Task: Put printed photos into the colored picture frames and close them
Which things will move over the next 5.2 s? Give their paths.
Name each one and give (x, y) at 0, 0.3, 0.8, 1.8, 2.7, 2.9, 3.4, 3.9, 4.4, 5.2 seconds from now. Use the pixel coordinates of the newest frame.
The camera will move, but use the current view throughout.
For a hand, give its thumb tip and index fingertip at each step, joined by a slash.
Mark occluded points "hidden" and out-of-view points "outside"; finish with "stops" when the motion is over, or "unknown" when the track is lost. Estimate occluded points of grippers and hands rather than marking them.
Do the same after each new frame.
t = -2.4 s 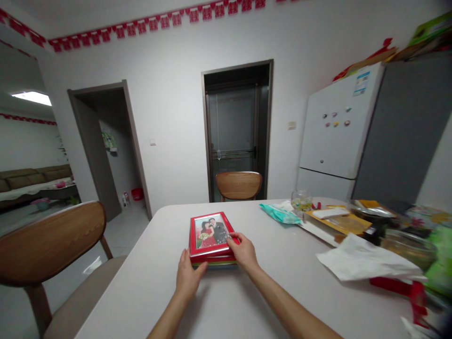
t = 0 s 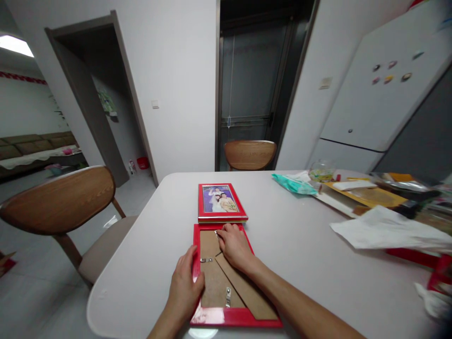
red picture frame: (228, 270) (228, 271) (229, 272) (229, 272) (237, 276) (238, 274) (265, 280) (261, 278) (256, 280) (258, 283)
brown backing board with stand: (227, 269) (227, 271) (229, 272) (229, 273) (178, 276) (165, 273) (170, 278) stops
photo of couple in red dress and dark suit: hidden hidden hidden hidden (236, 272) (238, 272) (249, 273) (211, 277) (217, 277) (268, 301)
left hand: (198, 272)/(196, 247) (197, 272)/(196, 247) (197, 271)/(196, 247) (199, 273)/(197, 249) (166, 267)/(168, 267) (157, 264)/(158, 265) (242, 270)/(228, 243) (198, 272)/(195, 246) (193, 272)/(188, 249) (249, 289)/(250, 274)
right hand: (219, 237)/(217, 237) (220, 239)/(214, 234) (204, 256)/(205, 258) (233, 277)/(223, 262) (255, 264)/(252, 244) (264, 261)/(256, 242) (266, 245)/(260, 222) (278, 258)/(273, 241) (270, 260)/(264, 247) unknown

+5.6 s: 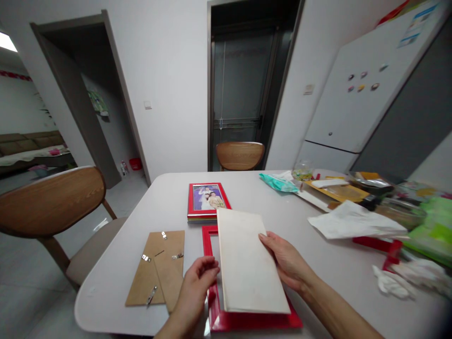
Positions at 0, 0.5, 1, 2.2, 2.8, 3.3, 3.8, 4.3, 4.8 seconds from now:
red picture frame: (239, 270) (239, 270) (234, 264) (227, 263) stops
brown backing board with stand: (159, 266) (159, 266) (159, 266) (154, 266) (221, 259) (226, 257) (221, 260) (222, 259) (225, 258)
photo of couple in red dress and dark suit: (248, 260) (240, 265) (235, 261) (230, 262) hidden hidden hidden hidden hidden
left hand: (223, 268)/(220, 259) (231, 315)/(230, 278) (231, 305)/(230, 279) (149, 302)/(150, 275) (220, 298)/(216, 261) (234, 318)/(227, 272) (220, 319)/(217, 302) (217, 320)/(217, 304) (216, 319)/(217, 304)
right hand: (257, 235)/(251, 231) (247, 240)/(244, 231) (244, 244)/(245, 227) (165, 295)/(164, 272) (253, 282)/(238, 268) (248, 287)/(238, 269) (229, 298)/(219, 290) (241, 274)/(231, 262) (242, 258)/(238, 256)

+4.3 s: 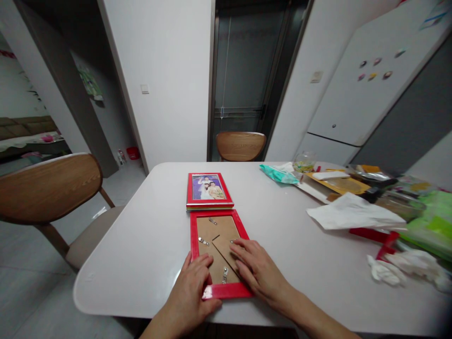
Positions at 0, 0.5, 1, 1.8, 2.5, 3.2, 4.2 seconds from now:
right hand: (239, 262)/(228, 251) (240, 247)/(235, 245) (244, 246)/(236, 245) (249, 243)/(240, 244) (241, 241)/(238, 244) (244, 238)/(238, 239) (209, 229)/(208, 230)

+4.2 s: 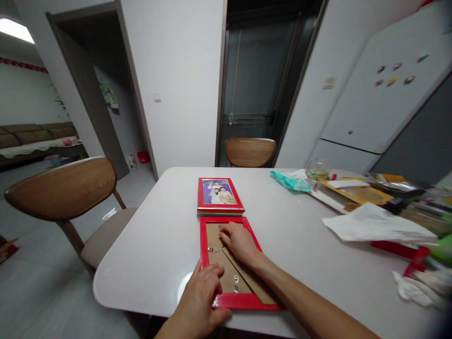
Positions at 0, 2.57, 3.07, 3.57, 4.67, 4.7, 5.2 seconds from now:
red picture frame: (232, 258) hidden hidden (287, 247) (287, 234) stops
brown backing board with stand: (232, 257) (240, 266) hidden hidden hidden hidden hidden
photo of couple in red dress and dark suit: hidden hidden hidden (288, 247) (287, 233) stops
red picture frame: (219, 194) (219, 194) (219, 194) (219, 194) (218, 193) (219, 194) (221, 224)
right hand: (220, 233)/(219, 235) (229, 228)/(231, 230) unknown

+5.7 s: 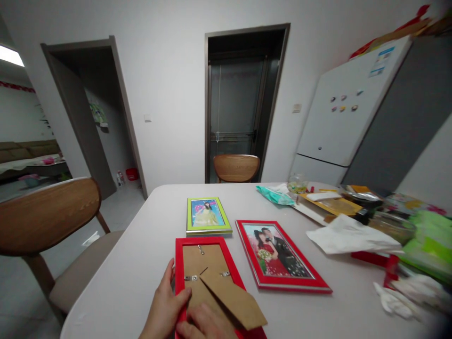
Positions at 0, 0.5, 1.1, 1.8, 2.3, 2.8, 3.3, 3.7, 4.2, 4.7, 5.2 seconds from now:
red picture frame: (210, 285) (213, 292) (213, 290) (214, 285) (213, 285) (214, 285) (219, 289) (217, 286) (218, 285) (219, 280) (221, 286)
brown backing board with stand: (210, 284) (212, 291) (210, 287) (209, 282) (209, 283) (210, 283) (216, 280) (164, 281) (152, 286) (145, 283) (145, 283)
purple wedding photo: hidden hidden hidden hidden hidden hidden hidden hidden hidden (209, 259) (179, 285)
left hand: (187, 285)/(175, 257) (183, 287)/(179, 264) (184, 289)/(181, 264) (184, 285)/(182, 260) (185, 285)/(182, 262) (185, 286)/(182, 261) (191, 277)/(183, 259) (153, 271)/(154, 262) (163, 274)/(159, 257) (224, 275)/(211, 238) (154, 286)/(146, 261)
right hand: (179, 328)/(181, 324) (226, 301)/(224, 298) (229, 268)/(225, 271) (203, 255)/(199, 247) (192, 270)/(190, 271) (211, 310)/(205, 301) (219, 283)/(210, 265) (233, 266)/(232, 253) (238, 264)/(234, 243) (228, 254)/(232, 231) (239, 270)/(234, 261)

